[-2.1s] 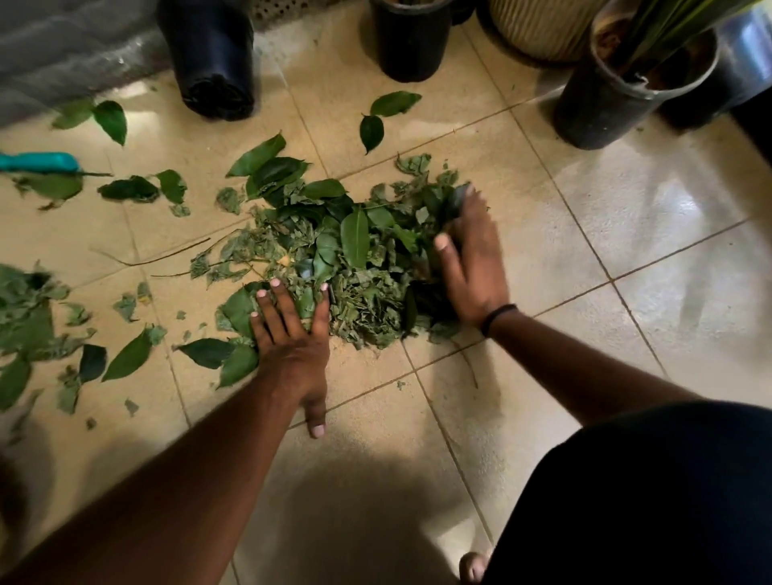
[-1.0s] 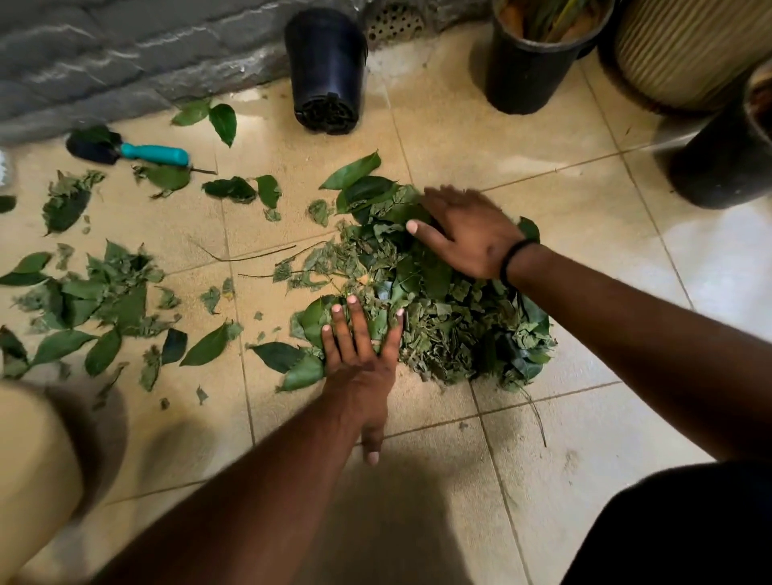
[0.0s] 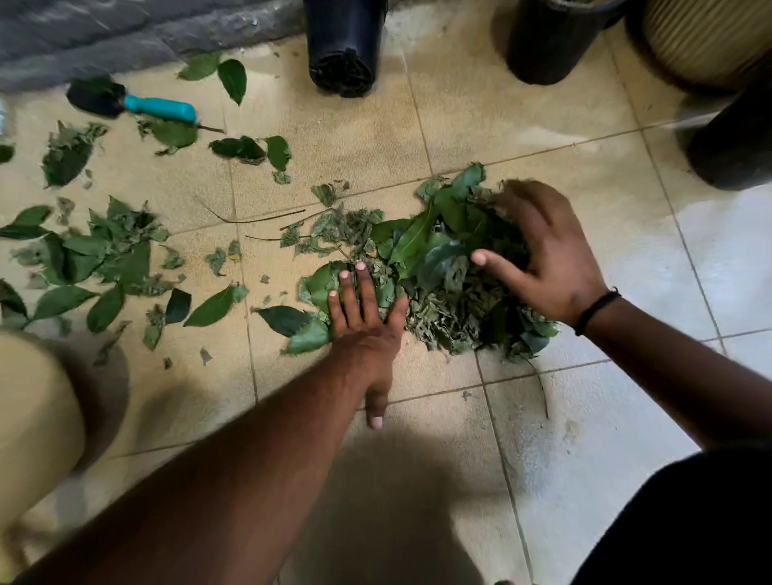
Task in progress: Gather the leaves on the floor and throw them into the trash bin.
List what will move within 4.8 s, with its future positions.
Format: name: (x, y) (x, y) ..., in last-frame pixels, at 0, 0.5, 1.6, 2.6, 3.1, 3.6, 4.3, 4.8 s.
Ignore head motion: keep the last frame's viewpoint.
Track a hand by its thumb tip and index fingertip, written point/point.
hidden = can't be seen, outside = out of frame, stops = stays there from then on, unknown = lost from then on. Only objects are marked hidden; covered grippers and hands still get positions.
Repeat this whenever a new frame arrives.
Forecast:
bunch of green leaves: (440, 247) (415, 256) (470, 219) (448, 231) (389, 234) (395, 206) (433, 263) (389, 301)
large pile of green leaves: hidden hidden (491, 387) (491, 387) (455, 349) (464, 376) stops
left hand: (379, 418)/(394, 289) (380, 421)/(393, 290) (420, 271)/(396, 270) (452, 249)/(442, 228) (398, 245)/(392, 214) (406, 204)/(395, 196) (430, 246)/(390, 255) (369, 320)/(378, 318)
right hand: (481, 248)/(510, 195) (425, 328)/(444, 220) (492, 231)/(490, 226) (481, 255)/(477, 238) (468, 297)/(485, 278) (473, 285)/(477, 262) (475, 221)/(417, 241) (412, 349)/(402, 327)

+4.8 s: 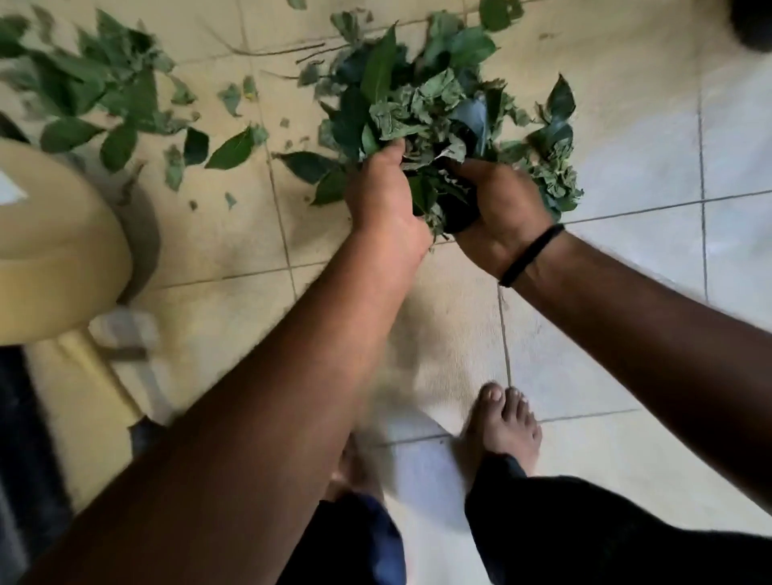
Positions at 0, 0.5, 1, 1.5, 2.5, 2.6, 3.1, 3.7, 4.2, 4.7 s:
bunch of green leaves: (422, 133) hidden hidden hidden hidden hidden hidden hidden hidden outside

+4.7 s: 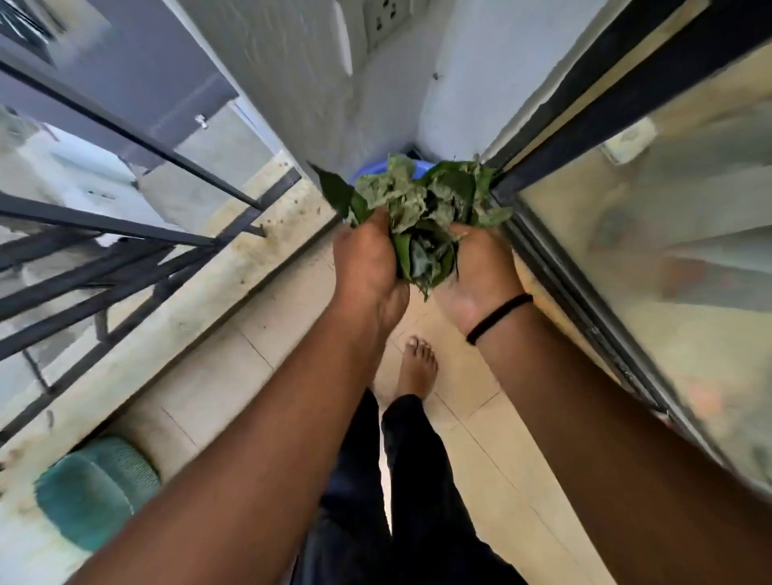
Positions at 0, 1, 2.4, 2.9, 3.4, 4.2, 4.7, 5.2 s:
bunch of green leaves: (419, 211) (402, 218) hidden hidden hidden hidden hidden hidden
left hand: (396, 209)/(395, 197) (386, 217)/(391, 215) unknown
right hand: (426, 233)/(420, 214) (441, 200)/(433, 215) unknown

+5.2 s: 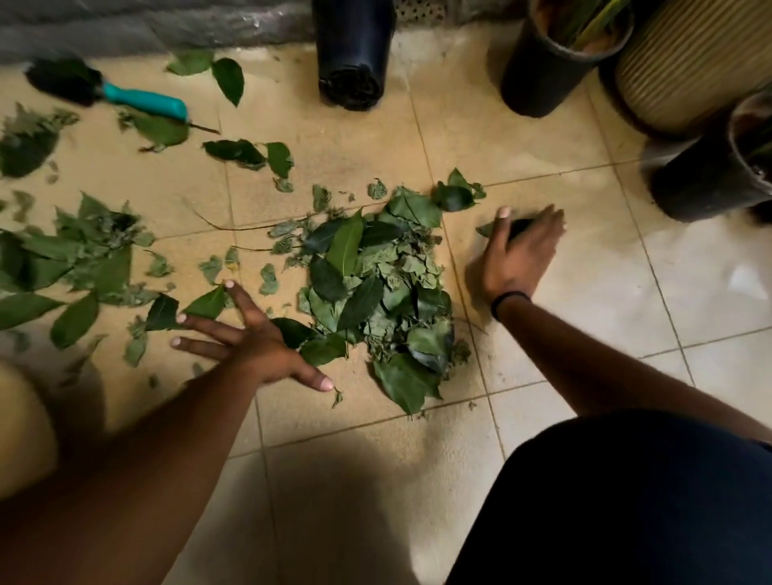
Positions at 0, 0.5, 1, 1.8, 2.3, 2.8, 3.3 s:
large pile of green leaves: (380, 289) (373, 278) (364, 305) (361, 248) stops
left hand: (337, 384)/(228, 286) (336, 380)/(222, 284) (335, 383)/(223, 287) (321, 376)/(224, 286) (352, 318)/(294, 244) (205, 370)/(119, 401) (258, 325)/(161, 321)
right hand: (509, 213)/(550, 211) (429, 160)/(447, 149) (423, 373)/(437, 271) (354, 443)/(330, 387) (364, 408)/(346, 364) (363, 402)/(347, 353) (361, 424)/(338, 378)

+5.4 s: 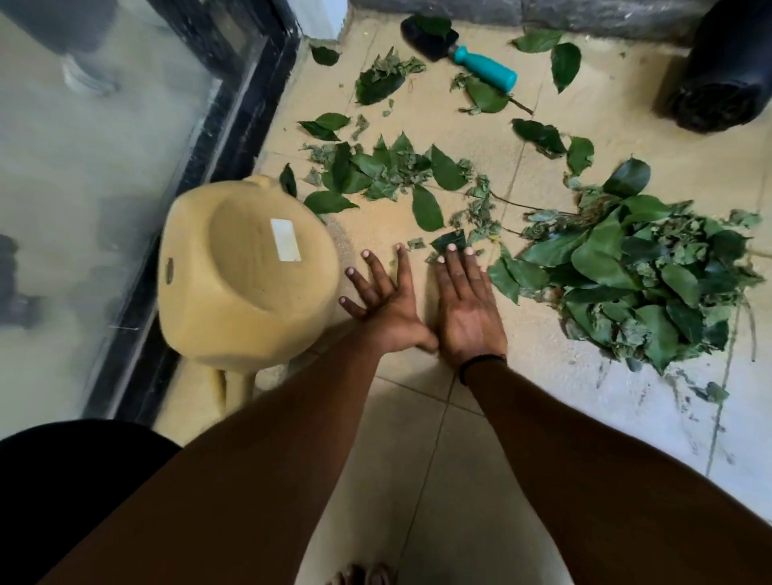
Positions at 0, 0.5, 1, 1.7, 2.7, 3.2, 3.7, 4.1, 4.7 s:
small cluster of green leaves: (380, 169) (380, 169) (389, 159) (436, 166) (486, 168) (486, 168) (486, 168) (491, 159) outside

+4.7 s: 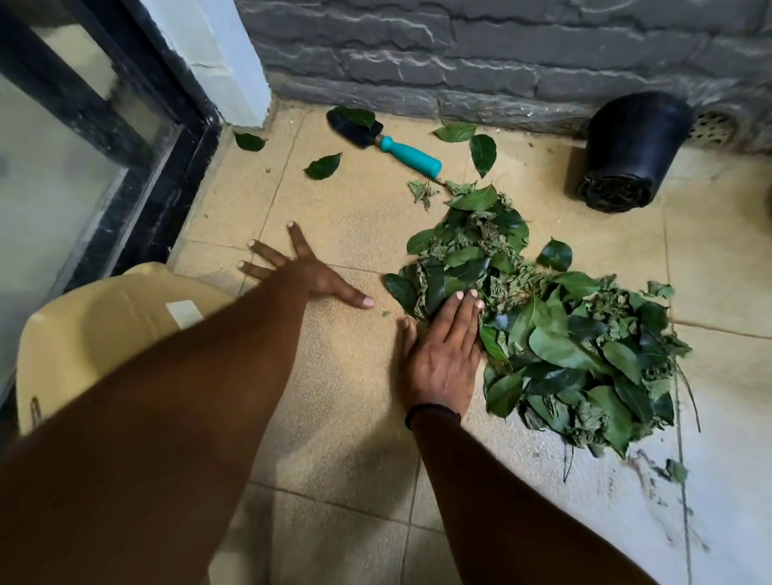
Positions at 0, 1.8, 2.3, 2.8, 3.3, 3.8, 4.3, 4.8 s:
single green leaf: (250, 141) (250, 141) (250, 141) (269, 145) (298, 162) (328, 180) (363, 201) (363, 201)
single green leaf: (322, 166) (322, 166) (322, 166) (330, 159) (380, 230) stops
right hand: (414, 320)/(463, 299) (378, 294)/(398, 261) (251, 194)/(243, 152) (292, 181)/(291, 157) (318, 171)/(322, 146) (346, 229)/(350, 196) (336, 147)/(364, 131) (349, 152)/(365, 136)

